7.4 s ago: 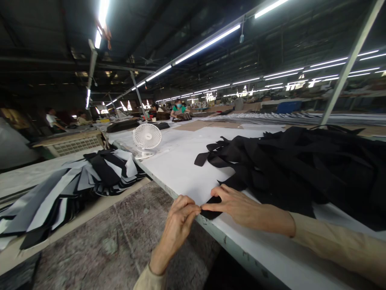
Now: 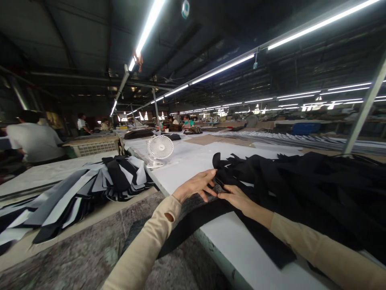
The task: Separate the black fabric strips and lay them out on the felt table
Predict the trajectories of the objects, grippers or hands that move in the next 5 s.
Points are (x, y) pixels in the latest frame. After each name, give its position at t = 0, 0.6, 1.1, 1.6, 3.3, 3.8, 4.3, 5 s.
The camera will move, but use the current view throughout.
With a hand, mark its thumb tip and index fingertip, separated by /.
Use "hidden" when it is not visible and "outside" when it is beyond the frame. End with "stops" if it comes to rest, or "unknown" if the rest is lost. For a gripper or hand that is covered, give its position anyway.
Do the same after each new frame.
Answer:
black and grey fabric strip stack: (187, 224) (173, 210) (173, 206) (178, 203) stops
black fabric strip: hidden hidden hidden hidden hidden (171, 260) (171, 271) (200, 235)
left hand: (219, 172)/(218, 172) (205, 212)/(208, 211) (207, 209)/(207, 208) (218, 202)/(215, 202) unknown
right hand: (218, 196)/(220, 199) (223, 191)/(221, 190) (246, 193)/(242, 190) (237, 197)/(233, 200) (234, 201)/(225, 198) (235, 204)/(224, 205) unknown

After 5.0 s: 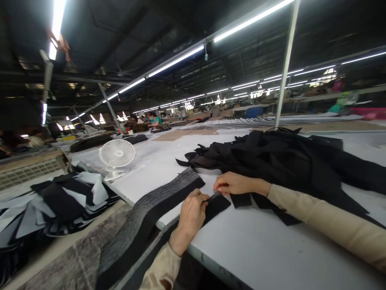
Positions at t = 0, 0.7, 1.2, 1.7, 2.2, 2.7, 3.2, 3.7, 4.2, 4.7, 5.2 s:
black fabric strip: (170, 234) (170, 232) (206, 209) (205, 207) (197, 218) (197, 229) (195, 230) (201, 224) (202, 220) (201, 222) (203, 215)
left hand: (204, 202)/(211, 200) (202, 200)/(212, 199) (201, 199)/(210, 202) (197, 201)/(205, 199) (188, 210)/(197, 210) (195, 207)/(200, 204) (190, 199)/(194, 203) (194, 209)/(201, 212) (199, 201)/(203, 200) (190, 214)/(199, 215) (198, 204)/(200, 199)
right hand: (219, 189)/(216, 192) (220, 190)/(221, 196) (227, 184)/(219, 189) (225, 191)/(216, 194) (227, 194)/(206, 197) (225, 194)/(209, 194) (225, 196)/(206, 194) (226, 196)/(206, 198) (217, 196)/(205, 197) (219, 204)/(200, 207) (214, 197)/(203, 198)

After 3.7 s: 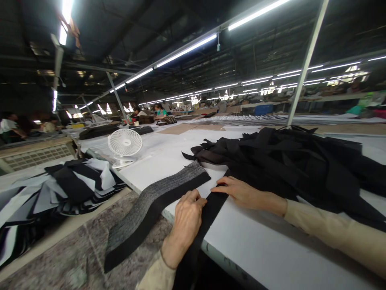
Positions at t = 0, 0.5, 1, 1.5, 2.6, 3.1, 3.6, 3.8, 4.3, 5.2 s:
black fabric strip: (206, 216) (207, 212) (207, 214) (209, 208) (209, 205) (213, 199) (211, 203) (214, 196) (217, 189) (220, 182)
left hand: (201, 201)/(207, 205) (206, 194)/(209, 193) (197, 206)/(205, 207) (204, 197)/(206, 192) (196, 206)/(202, 205) (203, 198)/(208, 198) (195, 208)/(202, 208) (200, 201)/(206, 205) (194, 210)/(200, 211) (189, 214)/(194, 219)
right hand: (233, 191)/(212, 191) (224, 190)/(212, 190) (225, 198)/(207, 200) (221, 192)/(210, 191) (223, 193)/(207, 193) (224, 193)/(207, 193) (227, 195)/(205, 197) (222, 194)/(204, 195) (225, 199)/(202, 202) (219, 207)/(195, 209)

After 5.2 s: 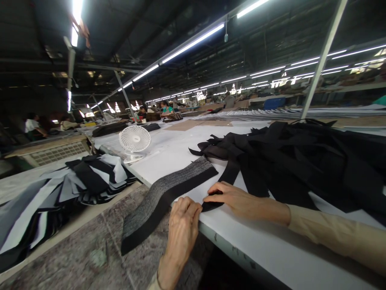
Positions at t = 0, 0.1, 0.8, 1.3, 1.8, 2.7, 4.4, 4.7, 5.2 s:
black fabric strip: (228, 176) (229, 176) (216, 183) (241, 213) hidden hidden hidden hidden hidden
black fabric strip: hidden hidden hidden hidden hidden hidden (116, 232) (166, 233) (183, 212)
left hand: (198, 206)/(202, 211) (197, 209)/(202, 211) (193, 206)/(200, 202) (253, 247)/(255, 233) (195, 183)/(196, 178) (202, 181)/(203, 183) (149, 219)/(145, 225) (202, 209)/(207, 207) (154, 238)/(158, 231)
right hand: (227, 201)/(204, 202) (228, 201)/(204, 204) (225, 220)/(206, 239) (220, 196)/(212, 181) (222, 164)/(215, 159) (224, 161)/(220, 164) (213, 181)/(204, 176) (207, 177)/(210, 194) (213, 184)/(205, 173)

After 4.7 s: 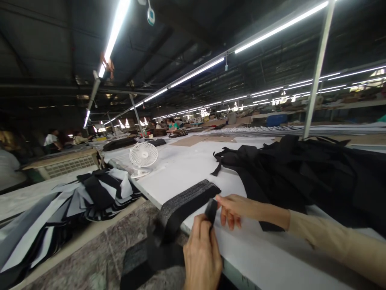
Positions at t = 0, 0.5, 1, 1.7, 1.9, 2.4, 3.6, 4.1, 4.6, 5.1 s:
black fabric strip: (172, 255) (189, 232) (182, 244) (189, 233) (190, 233) (190, 233) (217, 220) (227, 214) (217, 229) (217, 228)
left hand: (208, 229)/(213, 228) (159, 262)/(163, 253) unknown
right hand: (213, 196)/(215, 213) (219, 203)/(211, 191) (228, 217)/(216, 207) (240, 195)/(233, 197) (241, 196)/(236, 201) (238, 199)/(238, 205) (247, 202)/(225, 203) (241, 201)/(224, 199) (242, 205)/(221, 207) (240, 202)/(224, 200)

